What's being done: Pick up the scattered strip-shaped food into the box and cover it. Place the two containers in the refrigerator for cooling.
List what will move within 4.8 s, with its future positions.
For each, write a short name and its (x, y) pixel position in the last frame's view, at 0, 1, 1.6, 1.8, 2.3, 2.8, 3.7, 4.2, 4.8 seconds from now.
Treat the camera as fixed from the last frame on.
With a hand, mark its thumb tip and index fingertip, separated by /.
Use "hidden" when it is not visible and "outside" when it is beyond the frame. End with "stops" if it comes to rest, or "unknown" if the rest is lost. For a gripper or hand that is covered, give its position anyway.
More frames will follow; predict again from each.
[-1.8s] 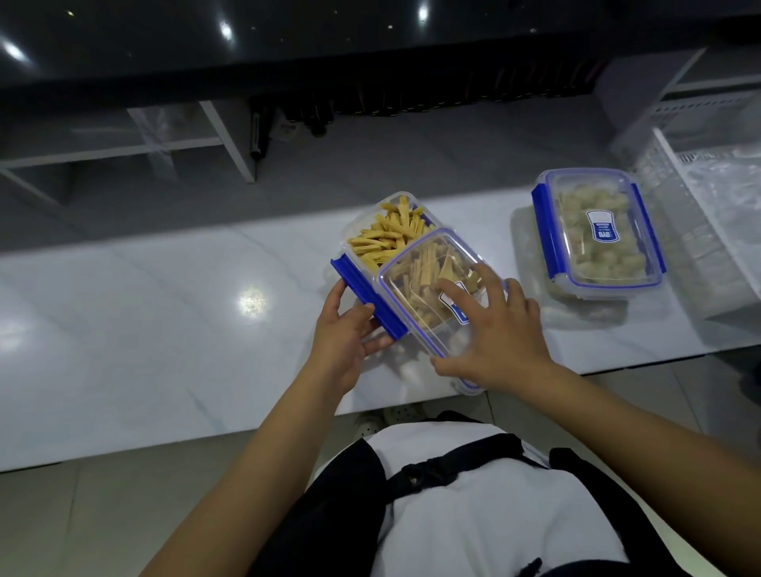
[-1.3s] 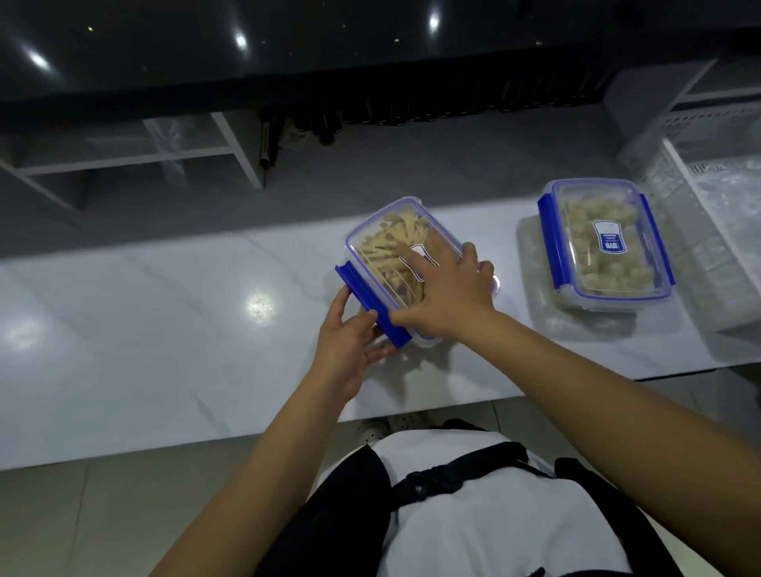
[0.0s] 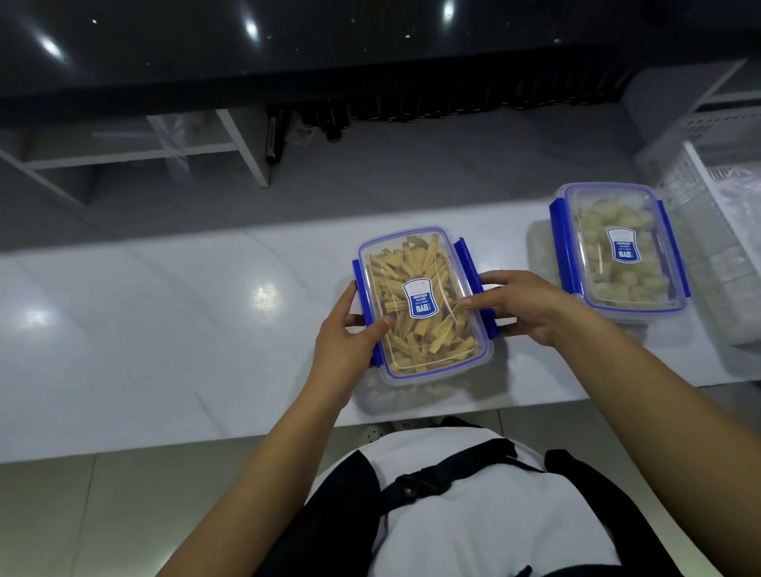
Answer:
clear box of yellow food strips: (422, 309) (420, 310) (477, 295) (633, 323) outside outside outside hidden hidden
clear lid with blue rim: (421, 301) (420, 302) (481, 288) (638, 313) outside outside hidden hidden hidden
left hand: (387, 311)/(357, 277) (392, 336)/(364, 294) (439, 341)/(410, 280) (567, 366)/(549, 289) outside outside outside outside unknown
right hand: (459, 304)/(464, 285) (455, 322)/(466, 293) (532, 359)/(552, 316) (691, 422)/(720, 368) outside outside outside outside unknown

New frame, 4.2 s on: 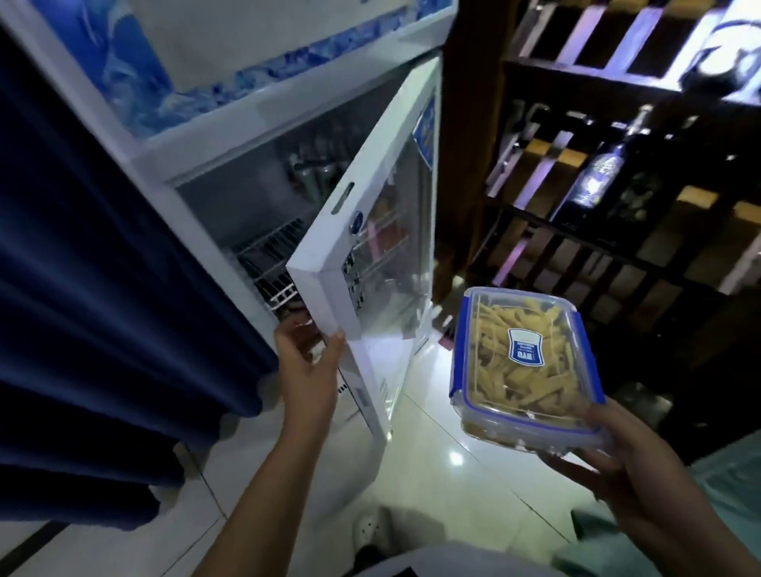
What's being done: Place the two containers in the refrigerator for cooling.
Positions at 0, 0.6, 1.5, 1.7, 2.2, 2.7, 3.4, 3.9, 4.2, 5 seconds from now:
clear box of yellow food strips: (523, 368) outside outside (705, 402) (421, 286) (366, 234) (336, 221) (326, 217) stops
clear lid with blue rim: (526, 350) outside outside (713, 385) (417, 273) (362, 225) (332, 213) (324, 211) stops
glass refrigerator door: (383, 256) (506, 261) (512, 219) (526, 212) stops
left hand: (339, 329)/(308, 315) (608, 321)/(595, 290) (722, 294)/(694, 259) (638, 368)/(610, 334) (403, 317)/(378, 284) (359, 251)/(341, 231) (354, 234)/(333, 224) (347, 242)/(328, 239) (355, 254)/(323, 235) (348, 333)/(304, 334)
right hand: (575, 411)/(557, 389) outside outside outside (466, 301)/(462, 274) (398, 228)/(392, 219) (366, 228)/(356, 215) (368, 235)/(355, 219) (370, 242)/(356, 216) (360, 312)/(326, 295)

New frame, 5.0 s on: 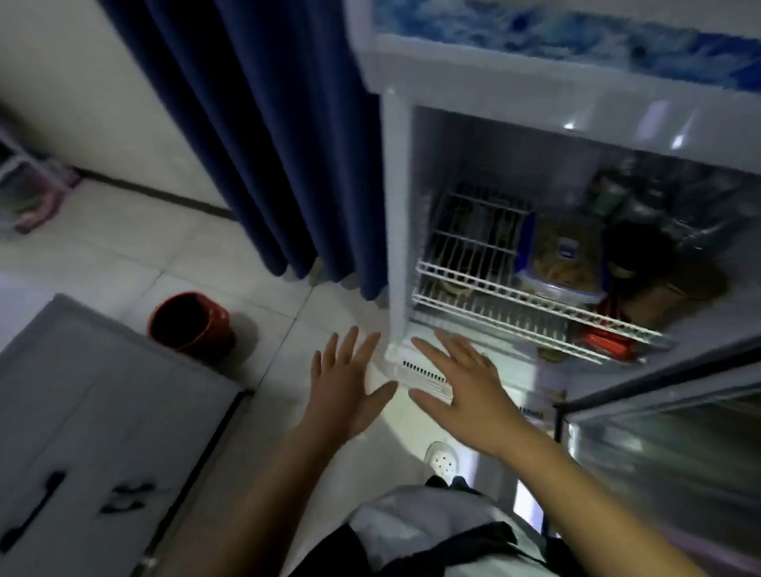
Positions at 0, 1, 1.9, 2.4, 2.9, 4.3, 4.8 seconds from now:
lidded box of pale round food: hidden outside outside outside outside outside (374, 388)
left hand: (397, 376)/(377, 327) outside outside outside outside outside/(196, 532) (344, 408)/(363, 349)
right hand: (415, 385)/(419, 331) outside outside outside outside outside (418, 461)/(464, 438)

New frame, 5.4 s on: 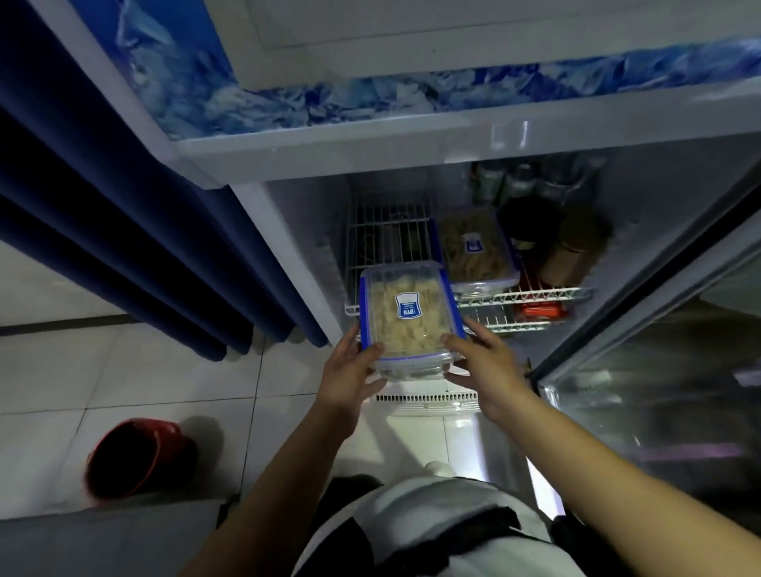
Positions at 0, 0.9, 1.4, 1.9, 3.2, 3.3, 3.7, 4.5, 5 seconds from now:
lidded box of pale round food: (409, 315) (396, 270) (393, 253) (394, 255) stops
glass refrigerator door: (678, 387) (678, 387) (678, 387) (678, 387) (678, 387) (678, 387) (678, 387) (688, 512) (544, 414)
left hand: (384, 343)/(368, 319) (407, 332)/(394, 284) (412, 316)/(394, 277) (419, 322)/(412, 275) (438, 384)/(436, 321) (442, 404)/(444, 337) outside unknown
right hand: (440, 337)/(457, 313) (444, 298)/(449, 272) (461, 326)/(467, 275) (456, 329)/(464, 277) (487, 398)/(511, 338) (496, 424)/(526, 362) unknown

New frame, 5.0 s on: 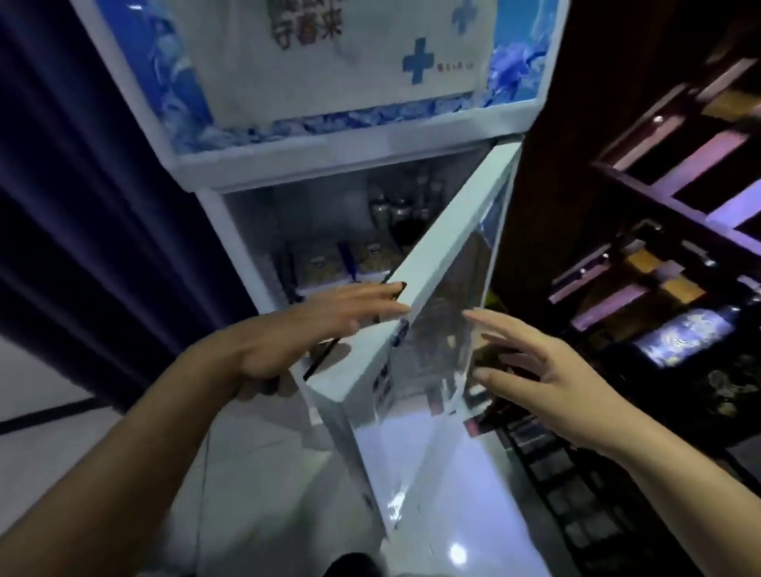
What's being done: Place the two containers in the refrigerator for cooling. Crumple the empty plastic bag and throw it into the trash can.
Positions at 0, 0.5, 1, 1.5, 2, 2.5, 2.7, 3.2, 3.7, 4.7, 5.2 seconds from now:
glass refrigerator door: (428, 327) (371, 294) (358, 270) (356, 242) (356, 242) hidden hidden hidden hidden hidden hidden
left hand: (366, 331)/(397, 307) (311, 329)/(290, 263) (282, 281)/(263, 229) (284, 270)/(269, 231) (204, 463)/(142, 471) outside outside outside outside unknown
right hand: (473, 372)/(457, 307) (346, 295)/(347, 227) (333, 257)/(339, 200) (323, 283)/(319, 232) (247, 409)/(226, 392) outside outside outside outside unknown

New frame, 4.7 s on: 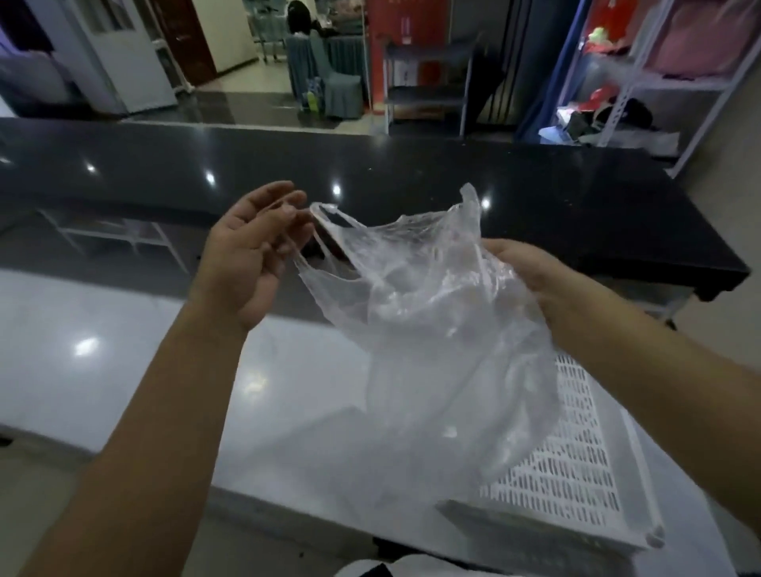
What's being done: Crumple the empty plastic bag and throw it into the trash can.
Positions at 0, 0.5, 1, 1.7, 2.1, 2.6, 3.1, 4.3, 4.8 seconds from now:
clear plastic bag: (446, 345) (374, 399) (371, 393) (343, 402) (336, 410) (332, 400) (331, 402) (348, 520) (475, 570)
left hand: (288, 213)/(290, 189) (277, 386)/(275, 374) (303, 377)/(298, 378) (291, 431)/(283, 399) (267, 422)/(265, 410) (310, 408)/(327, 397) (300, 426)/(279, 398) (321, 510)/(336, 485) outside/(474, 558)

